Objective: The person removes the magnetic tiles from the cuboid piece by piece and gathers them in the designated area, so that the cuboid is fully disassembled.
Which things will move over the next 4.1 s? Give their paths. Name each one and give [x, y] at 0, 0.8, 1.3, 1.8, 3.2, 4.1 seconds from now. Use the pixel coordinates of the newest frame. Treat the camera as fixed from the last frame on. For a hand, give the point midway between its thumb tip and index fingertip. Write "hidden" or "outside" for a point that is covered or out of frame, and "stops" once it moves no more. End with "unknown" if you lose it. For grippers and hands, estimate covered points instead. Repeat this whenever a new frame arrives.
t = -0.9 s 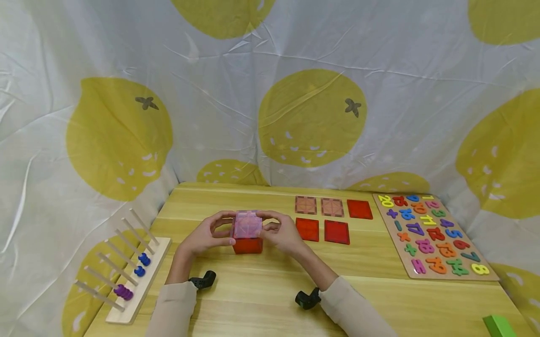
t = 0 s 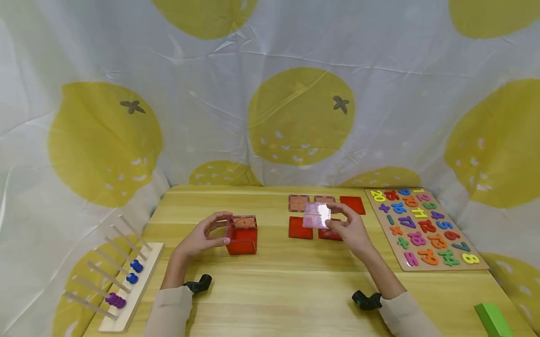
pink square magnetic tile: [317, 215] [360, 223] [361, 229] stops
right hand: [321, 214] [364, 218] [364, 225] [363, 231] [298, 227] [249, 240]

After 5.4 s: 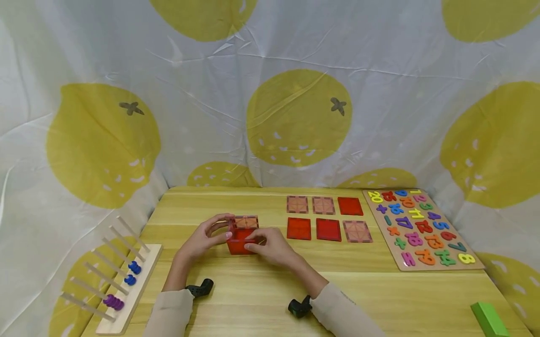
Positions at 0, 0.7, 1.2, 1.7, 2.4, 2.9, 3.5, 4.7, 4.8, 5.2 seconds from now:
red square magnetic tile: [242, 246] [251, 243] [283, 243] [301, 251] [297, 259] stops
right hand: [238, 246] [250, 241] [280, 238] [298, 244] [296, 262] [296, 252] [285, 237] [245, 224] [245, 223] [241, 223]

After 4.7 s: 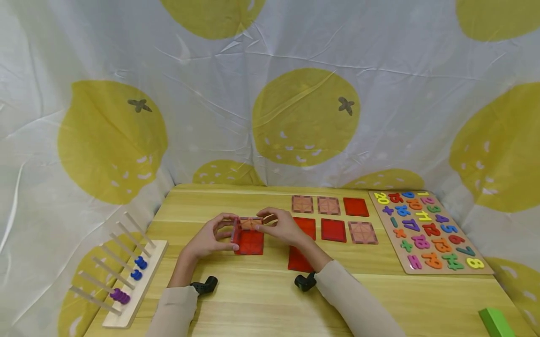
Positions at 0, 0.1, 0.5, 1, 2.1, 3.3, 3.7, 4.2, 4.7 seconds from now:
pink square magnetic tile: [251, 224] [250, 224] [251, 224] [250, 225] [292, 230] [342, 258] [338, 257] stops
right hand: [250, 222] [249, 222] [245, 221] [248, 221] [291, 222] [335, 260] [331, 261] [333, 254] [320, 234]

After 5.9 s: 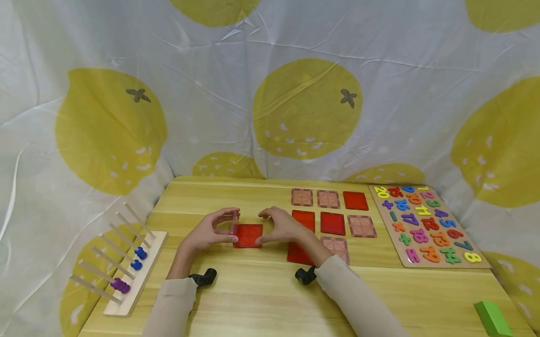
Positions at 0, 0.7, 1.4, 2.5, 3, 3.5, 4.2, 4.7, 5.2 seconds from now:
red square magnetic tile: [248, 236] [250, 236] [256, 236] [322, 236] [355, 247] [368, 254] stops
pink square magnetic tile: [235, 227] [237, 227] [239, 228] [240, 228] [239, 228] [240, 228] [240, 228] [243, 225] [267, 236]
left hand: [232, 225] [234, 224] [236, 225] [237, 225] [236, 225] [236, 225] [236, 226] [240, 224] [271, 238]
right hand: [251, 229] [244, 235] [248, 238] [311, 238] [346, 247] [359, 256] [360, 245] [354, 229] [346, 224]

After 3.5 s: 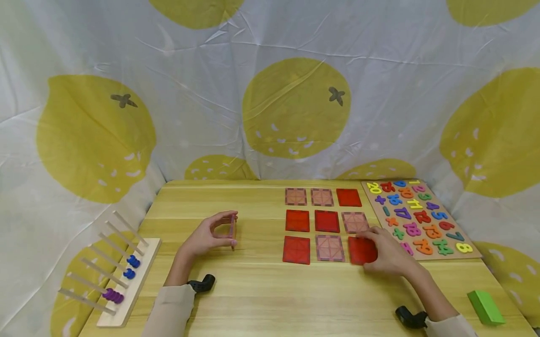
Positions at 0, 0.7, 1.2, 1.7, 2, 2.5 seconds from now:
pink square magnetic tile: [234, 230] [234, 230] [237, 228] [261, 237] [282, 250] [297, 275]
left hand: [230, 228] [230, 229] [234, 226] [265, 239] [285, 253] [302, 278]
right hand: [354, 253] [354, 242] [348, 226] [339, 222] [335, 220] [332, 220]

